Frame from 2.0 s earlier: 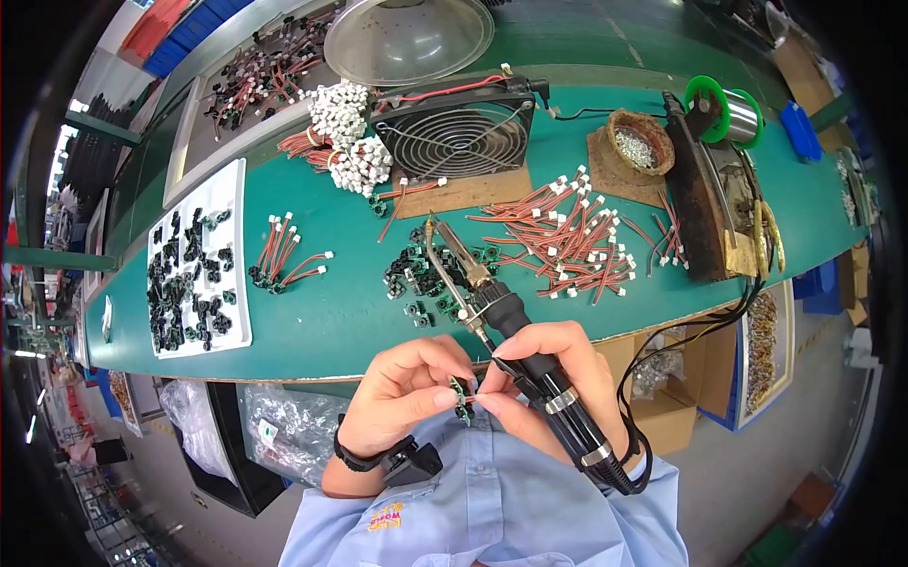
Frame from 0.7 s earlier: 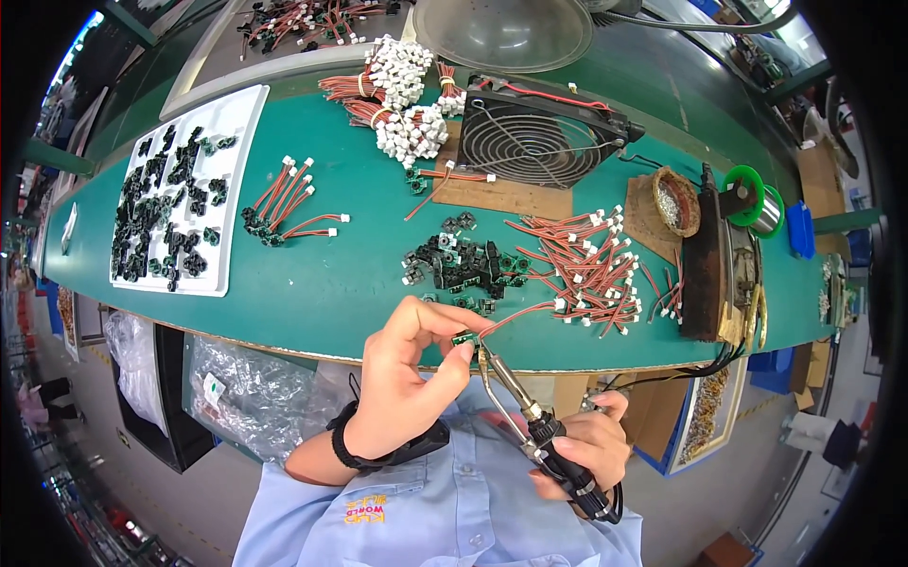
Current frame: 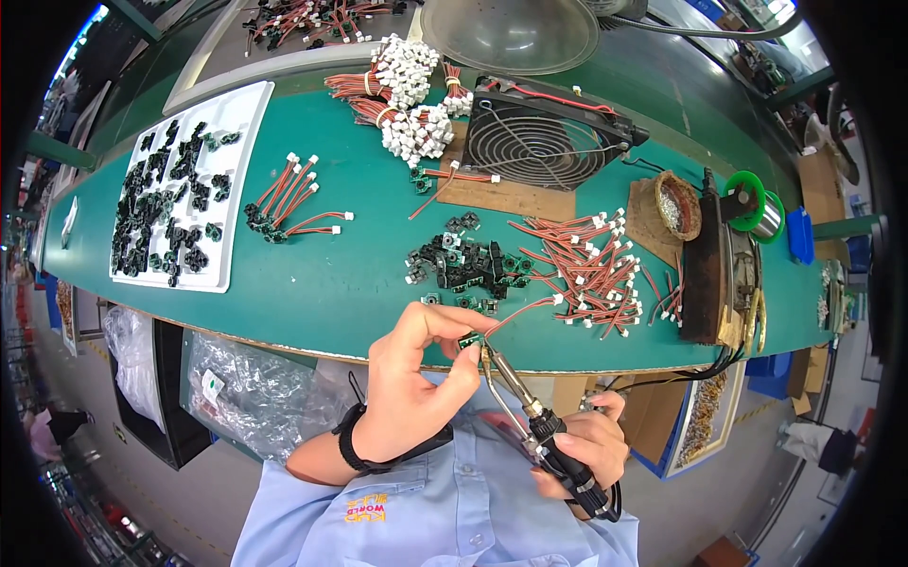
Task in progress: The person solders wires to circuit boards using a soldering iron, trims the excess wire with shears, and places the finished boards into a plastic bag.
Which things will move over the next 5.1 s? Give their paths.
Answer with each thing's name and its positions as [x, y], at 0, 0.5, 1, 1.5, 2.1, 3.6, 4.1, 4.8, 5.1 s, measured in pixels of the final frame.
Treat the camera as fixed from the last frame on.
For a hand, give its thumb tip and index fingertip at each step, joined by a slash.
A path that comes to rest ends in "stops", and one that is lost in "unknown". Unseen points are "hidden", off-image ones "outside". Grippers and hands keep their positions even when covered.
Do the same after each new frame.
black soldering iron with solder feed tube: [547, 432] [546, 432] [546, 433] [546, 437] [548, 437] [645, 353] [643, 361] [671, 344] [564, 441]
small green and black circuit board: [470, 342] [468, 342] [470, 343] [469, 345] [471, 346] [473, 409] [480, 417] [466, 357] [470, 350]
red wire lead with white connector: [521, 310] [520, 311] [521, 312] [520, 311] [526, 316] [541, 409] [546, 416] [519, 329] [523, 322]
left hand: [470, 348]/[463, 337] [470, 350]/[459, 335] [471, 352]/[461, 338] [468, 352]/[458, 339] [470, 355]/[462, 339] [464, 407]/[462, 384] [474, 421]/[473, 391] [460, 357]/[451, 340] [466, 353]/[457, 336]

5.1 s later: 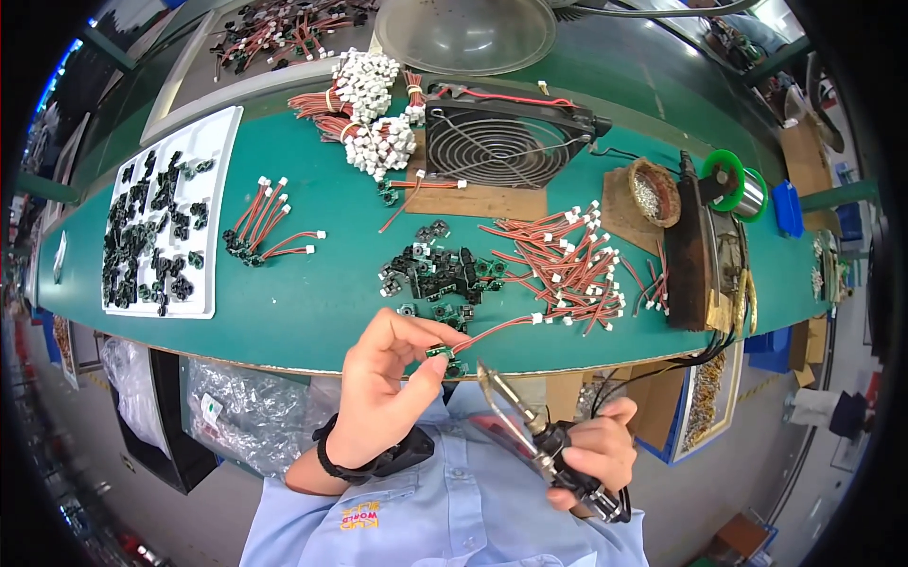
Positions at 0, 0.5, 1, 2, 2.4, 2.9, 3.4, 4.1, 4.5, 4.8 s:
black soldering iron with solder feed tube: [550, 442] [532, 443] [532, 442] [649, 334] [626, 313] [625, 346] [508, 373] [567, 396] [583, 362] [569, 358]
small green and black circuit board: [445, 359] [443, 363] [444, 362] [415, 366] [419, 363] [462, 390] hidden hidden [464, 379] [476, 386]
red wire lead with white connector: [497, 327] [499, 338] [500, 337] [470, 335] [464, 329] [509, 379] hidden hidden [504, 366] [516, 374]
red wire lead with white connector: hidden hidden hidden hidden [591, 307] [561, 377] hidden hidden [532, 403] [509, 411]
left hand: [442, 362]/[431, 346] [443, 370]/[434, 355] [446, 368]/[438, 352] [412, 367]/[398, 354] [416, 363]/[406, 349] [455, 395]/[456, 372] [460, 401]/[465, 392] [461, 391]/[454, 380] [445, 381]/[446, 345] [462, 380]/[480, 346]
right hand: [540, 492]/[567, 448] [518, 491]/[539, 453] [518, 489]/[541, 450] [618, 353]/[631, 343] [582, 318]/[608, 319] [556, 373]/[612, 371] [499, 411]/[497, 395] [536, 402]/[561, 386] [516, 404]/[571, 379] [504, 410]/[556, 384]

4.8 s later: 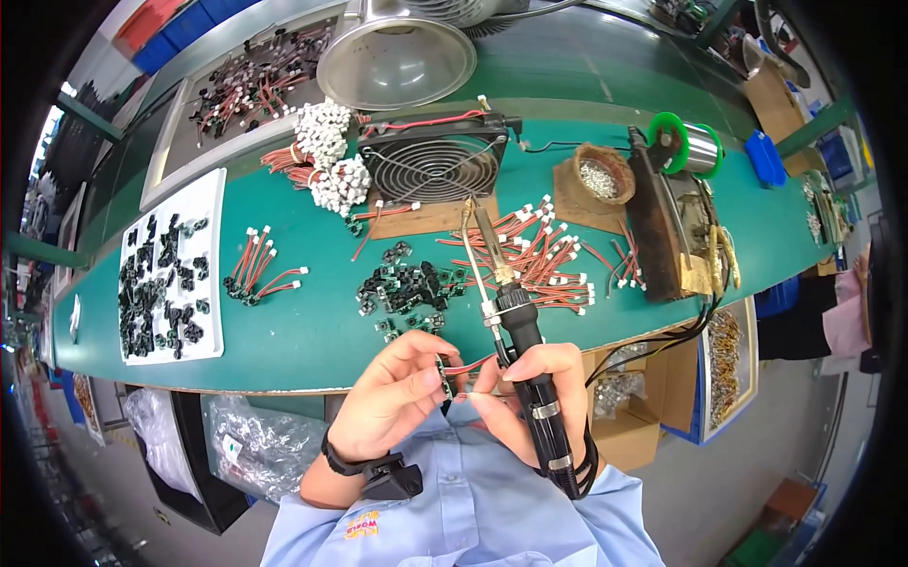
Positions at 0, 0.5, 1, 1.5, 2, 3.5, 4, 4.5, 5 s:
black soldering iron with solder feed tube: [525, 340] [499, 342] [496, 340] [492, 339] [490, 336] [542, 403] [509, 426] stops
small green and black circuit board: [444, 378] [434, 380] [434, 380] [432, 381] [434, 382] [396, 344] stops
red wire lead with white connector: [480, 363] [476, 365] [474, 366] [473, 365] [473, 363] [451, 321] stops
red wire lead with white connector: [475, 397] [451, 403] [447, 402] [448, 402] [451, 403] [406, 309] stops
left hand: [429, 373]/[443, 342] [417, 372]/[443, 354] [415, 371]/[442, 353] [412, 376]/[437, 353] [412, 378]/[437, 356] [395, 346]/[383, 344] [400, 349]/[382, 352] stops
right hand: [474, 399]/[513, 365] [447, 409]/[485, 377] [443, 413]/[482, 381] [446, 410]/[482, 378] [447, 405]/[481, 375] [518, 453]/[551, 401] [500, 466]/[509, 433] stops

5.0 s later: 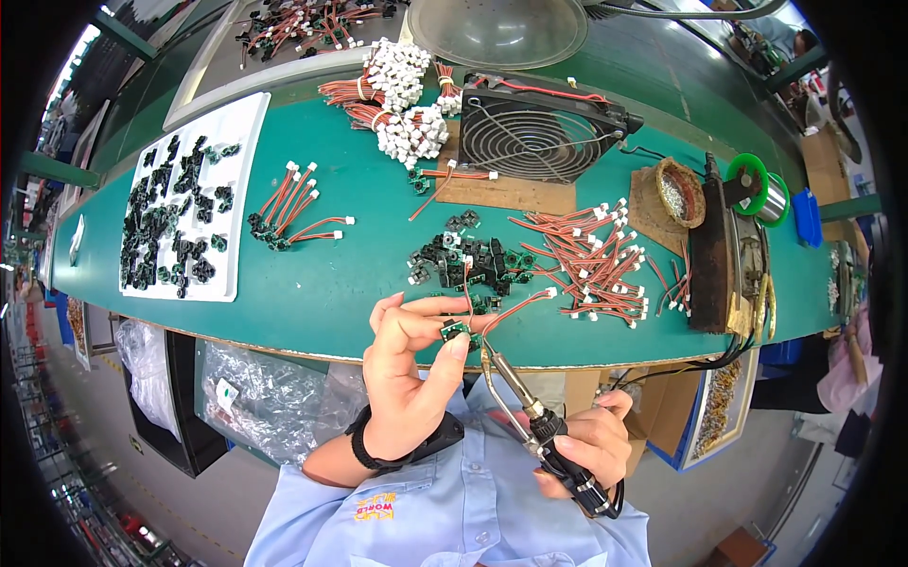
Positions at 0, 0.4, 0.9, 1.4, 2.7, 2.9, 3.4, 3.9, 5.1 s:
black soldering iron with solder feed tube: [548, 431] [547, 432] [548, 435] [550, 436] [671, 326] [639, 326] [644, 328] [582, 371] [624, 354]
small green and black circuit board: [457, 333] [456, 335] [457, 336] [460, 339] [383, 318] [284, 278] [310, 254] stops
red wire lead with white connector: [515, 308] [514, 307] [517, 306] [520, 308] [452, 293] [308, 250] [347, 227] stops
red wire lead with white connector: [467, 291] [465, 291] [469, 290] [474, 288] [419, 266] [298, 237] [325, 211] stops
red wire lead with white connector: hidden hidden hidden hidden hidden [591, 308] [600, 313] [539, 384] [581, 377]
left hand: [457, 341]/[438, 339] [460, 341]/[436, 337] [456, 342]/[439, 341] [462, 345]/[443, 339] [367, 314]/[365, 307] [280, 287]/[280, 272] [353, 338]/[342, 302] [511, 390]/[518, 379] [449, 335]/[464, 319]
right hand: [528, 465]/[551, 440] [525, 469]/[549, 444] [527, 472]/[551, 446] [530, 474]/[554, 449] [645, 322]/[668, 298] [612, 328]/[631, 318] [609, 335]/[629, 323] [542, 403]/[559, 394] [569, 384]/[616, 366]

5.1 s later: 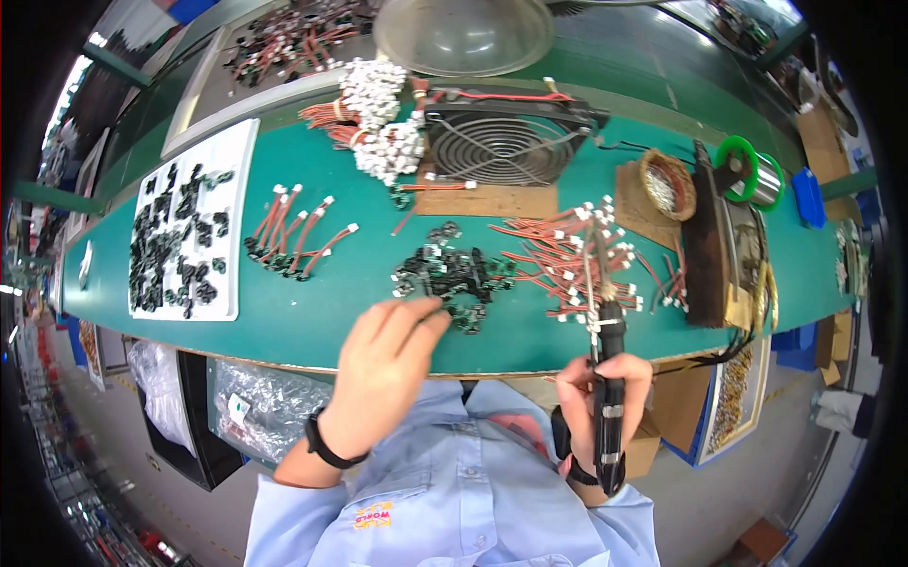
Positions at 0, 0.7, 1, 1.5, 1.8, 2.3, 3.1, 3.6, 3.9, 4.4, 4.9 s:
black soldering iron with solder feed tube: [610, 354] [578, 351] [542, 356] [534, 357] [536, 355] [536, 352] [540, 355] [562, 347] [630, 368] [537, 434] [537, 432]
small green and black circuit board: [437, 306] [479, 405] [470, 415] [466, 413] [470, 414] [473, 413] [474, 415] [477, 420] [462, 377] [450, 342] [451, 344]
red wire lead with white connector: [565, 380] [528, 411] [498, 420] [492, 420] [494, 420] [498, 417] [502, 414] [508, 411] [516, 353] [497, 311] [498, 314]
left hand: [432, 345]/[445, 329] [466, 403]/[468, 386] [450, 406]/[475, 387] [449, 402]/[473, 387] [450, 404]/[475, 386] [451, 404]/[476, 387] [456, 411]/[469, 390] [473, 415]/[469, 393] [458, 373]/[442, 365] [449, 343]/[432, 339] [452, 348]/[435, 342]
right hand: [556, 388]/[601, 368] [522, 407]/[574, 372] [485, 423]/[534, 393] [480, 426]/[523, 394] [484, 422]/[531, 393] [483, 417]/[531, 387] [496, 415]/[526, 375] [507, 402]/[540, 365] [568, 412]/[615, 376] [518, 473]/[535, 450] [518, 470]/[533, 448]

